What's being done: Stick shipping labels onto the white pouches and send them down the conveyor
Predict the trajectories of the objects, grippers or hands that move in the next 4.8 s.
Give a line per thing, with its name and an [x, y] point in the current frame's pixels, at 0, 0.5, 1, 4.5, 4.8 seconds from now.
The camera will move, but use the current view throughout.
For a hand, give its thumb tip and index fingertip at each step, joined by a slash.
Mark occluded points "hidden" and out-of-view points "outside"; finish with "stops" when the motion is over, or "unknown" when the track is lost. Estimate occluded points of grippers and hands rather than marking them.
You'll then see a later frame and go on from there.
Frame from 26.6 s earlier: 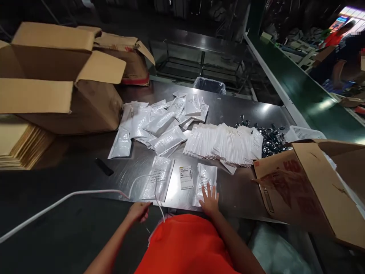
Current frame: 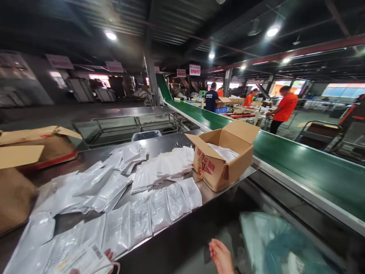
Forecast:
stack of shipping labels: hidden hidden [130, 238] [179, 204] [175, 218]
right hand: [210, 239]/[212, 239] [200, 206]/[206, 207] [162, 223]/[165, 222] [174, 199]/[172, 210] [184, 185]/[185, 195]

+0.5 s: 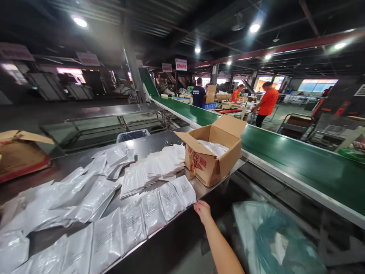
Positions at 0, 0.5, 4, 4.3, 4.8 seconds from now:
stack of shipping labels: hidden [123, 244] [174, 202] [170, 217] [162, 214]
single shipping label: hidden hidden hidden [174, 199] [184, 177]
right hand: [195, 201]/[201, 202] [156, 224]/[160, 222] [167, 198]/[166, 209] [177, 183]/[179, 192] [184, 168]/[185, 172]

